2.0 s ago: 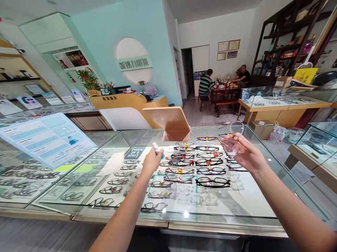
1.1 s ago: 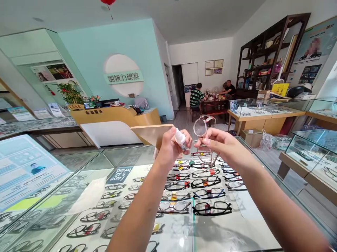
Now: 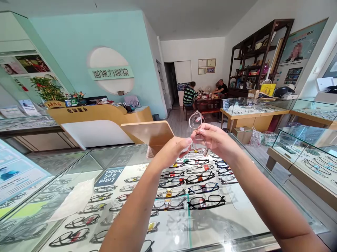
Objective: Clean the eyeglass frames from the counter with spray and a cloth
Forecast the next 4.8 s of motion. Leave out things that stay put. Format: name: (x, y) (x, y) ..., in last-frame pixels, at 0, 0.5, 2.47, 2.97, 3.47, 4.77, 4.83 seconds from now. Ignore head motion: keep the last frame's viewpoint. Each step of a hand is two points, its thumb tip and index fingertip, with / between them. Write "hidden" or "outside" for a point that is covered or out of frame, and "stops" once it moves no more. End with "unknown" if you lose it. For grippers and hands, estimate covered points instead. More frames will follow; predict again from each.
small white spray bottle: (185, 148) (158, 134) (141, 165) stops
beige cleaning cloth: (74, 200) (74, 200) (80, 190) (131, 167) (194, 151) (201, 151) (200, 152)
clear pink round eyeglasses: (198, 132) (200, 131) (201, 135) (204, 138) (214, 127) (204, 127) (204, 127)
left hand: (192, 139)/(183, 156) (159, 126)/(164, 138) (73, 175)/(70, 179) (142, 142)/(137, 134) (189, 125)/(189, 128) (198, 135)/(198, 146) (202, 137)/(196, 143)
right hand: (199, 130)/(201, 133) (201, 126)/(201, 130) (201, 131)/(199, 134) (206, 133)/(204, 138) (218, 123)/(217, 129) (205, 123)/(205, 128) (204, 123)/(204, 128)

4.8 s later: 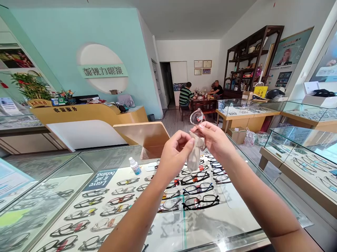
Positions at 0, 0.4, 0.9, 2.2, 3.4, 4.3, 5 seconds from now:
beige cleaning cloth: (194, 153) (196, 150) (190, 145) (194, 145) (183, 147) (183, 153) (181, 153)
clear pink round eyeglasses: (199, 128) (196, 127) (191, 129) (194, 129) (191, 143) (188, 145) (186, 145)
left hand: (197, 138)/(191, 144) (200, 141)/(202, 140) (195, 137)/(193, 133) (199, 142)/(198, 134) (187, 138)/(186, 131) (189, 136)/(184, 136) (181, 129)/(182, 137)
right hand: (199, 125)/(199, 130) (197, 125)/(197, 130) (192, 130)/(195, 135) (196, 129)/(199, 133) (190, 139)/(191, 144) (188, 144)/(183, 148) (184, 145)/(180, 149)

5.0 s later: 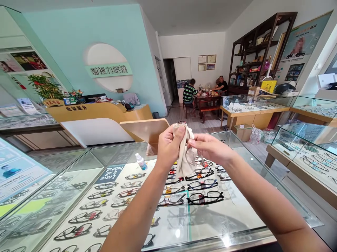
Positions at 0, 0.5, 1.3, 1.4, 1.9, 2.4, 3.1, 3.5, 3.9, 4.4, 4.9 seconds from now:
beige cleaning cloth: (185, 149) (185, 140) (179, 140) (179, 140) (178, 140) (186, 138) (190, 142) (173, 131) (176, 140) (155, 126) (151, 132)
clear pink round eyeglasses: (190, 141) (200, 124) (201, 129) (200, 130) (203, 132) (188, 125) (197, 122) (207, 124) (195, 133) (192, 114) (187, 118)
left hand: (185, 125)/(186, 134) (180, 122)/(185, 132) (179, 122)/(179, 134) (178, 123)/(181, 133) (175, 123)/(181, 124) (177, 126)/(182, 123) (183, 128)/(191, 126) (186, 127)/(181, 117) (201, 143)/(189, 122) (183, 125)/(160, 102) (182, 128)/(158, 108)
right hand: (189, 141)/(184, 145) (203, 123)/(203, 129) (202, 127)/(203, 133) (202, 128)/(204, 135) (203, 129)/(207, 136) (187, 140)/(190, 144) (197, 133)/(197, 136) (208, 123)/(210, 131) (207, 134)/(211, 144) (215, 133)/(230, 100) (205, 132)/(213, 108)

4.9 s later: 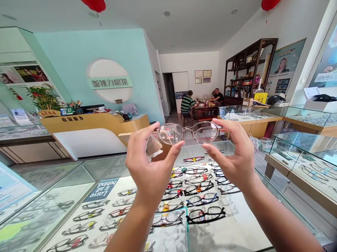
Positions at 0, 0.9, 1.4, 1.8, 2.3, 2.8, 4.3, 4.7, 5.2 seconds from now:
beige cleaning cloth: (154, 146) (157, 147) (155, 148) (158, 146) (156, 146) (154, 146) (157, 143) (161, 143) (157, 146)
left hand: (183, 141)/(161, 123) (184, 142)/(166, 131) (183, 144)/(163, 129) (178, 140)/(165, 126) (173, 137)/(159, 121) (174, 136)/(159, 125) (178, 137)/(165, 129) (180, 138)/(168, 126) (181, 139)/(163, 132)
right hand: (204, 144)/(211, 123) (203, 143)/(207, 126) (203, 141)/(208, 124) (204, 138)/(213, 127) (207, 139)/(211, 126) (207, 139)/(209, 123) (206, 137)/(212, 127) (208, 139)/(214, 126) (208, 135)/(212, 126)

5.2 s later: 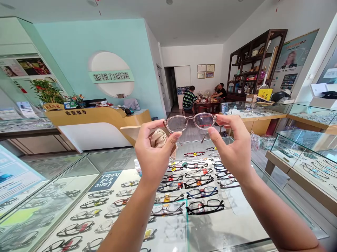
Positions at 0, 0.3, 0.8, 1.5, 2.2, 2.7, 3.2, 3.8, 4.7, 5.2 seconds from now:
beige cleaning cloth: (158, 139) (159, 137) (159, 138) (163, 137) (160, 143) (162, 144) (163, 143) (166, 141) (166, 145) (180, 167)
clear pink round eyeglasses: (190, 121) (190, 121) (191, 122) (190, 121) (188, 124) (192, 127) (192, 128) (188, 126) (190, 130) (193, 127)
left hand: (182, 132)/(165, 124) (181, 131)/(166, 122) (180, 131)/(166, 122) (183, 130)/(165, 117) (181, 135)/(159, 121) (184, 137)/(162, 123) (185, 137)/(164, 121) (186, 134)/(162, 119) (191, 138)/(160, 130) (179, 128)/(176, 131)
right hand: (210, 129)/(214, 120) (211, 130)/(215, 121) (211, 131)/(216, 121) (210, 133)/(218, 117) (218, 127)/(216, 120) (218, 124)/(217, 121) (220, 124)/(220, 122) (216, 123)/(218, 124) (217, 124)/(218, 126) (204, 138)/(203, 128)

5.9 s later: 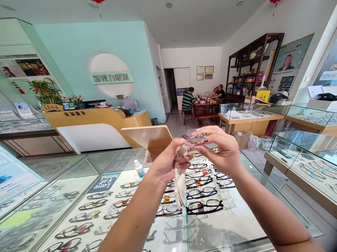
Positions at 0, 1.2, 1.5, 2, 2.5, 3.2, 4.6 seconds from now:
beige cleaning cloth: (180, 175) (164, 141) (166, 143) (171, 148) (174, 153) (173, 145) (172, 141)
clear pink round eyeglasses: (194, 140) (236, 194) (233, 200) (236, 201) stops
dark purple eyeglasses: (227, 184) (227, 184) (227, 184) (231, 185) (230, 184) (204, 133) (187, 141)
left hand: (189, 144)/(188, 145) (177, 134)/(176, 139) (179, 138)/(177, 143) (181, 149)/(178, 148) (183, 157)/(179, 156) (179, 148)/(178, 149) (189, 139)/(183, 141)
right hand: (195, 148)/(196, 149) (241, 198)/(242, 197) (241, 201)/(239, 199) (240, 178)/(237, 178) (238, 181)/(234, 180) (204, 136)/(202, 133) (190, 141)/(191, 142)

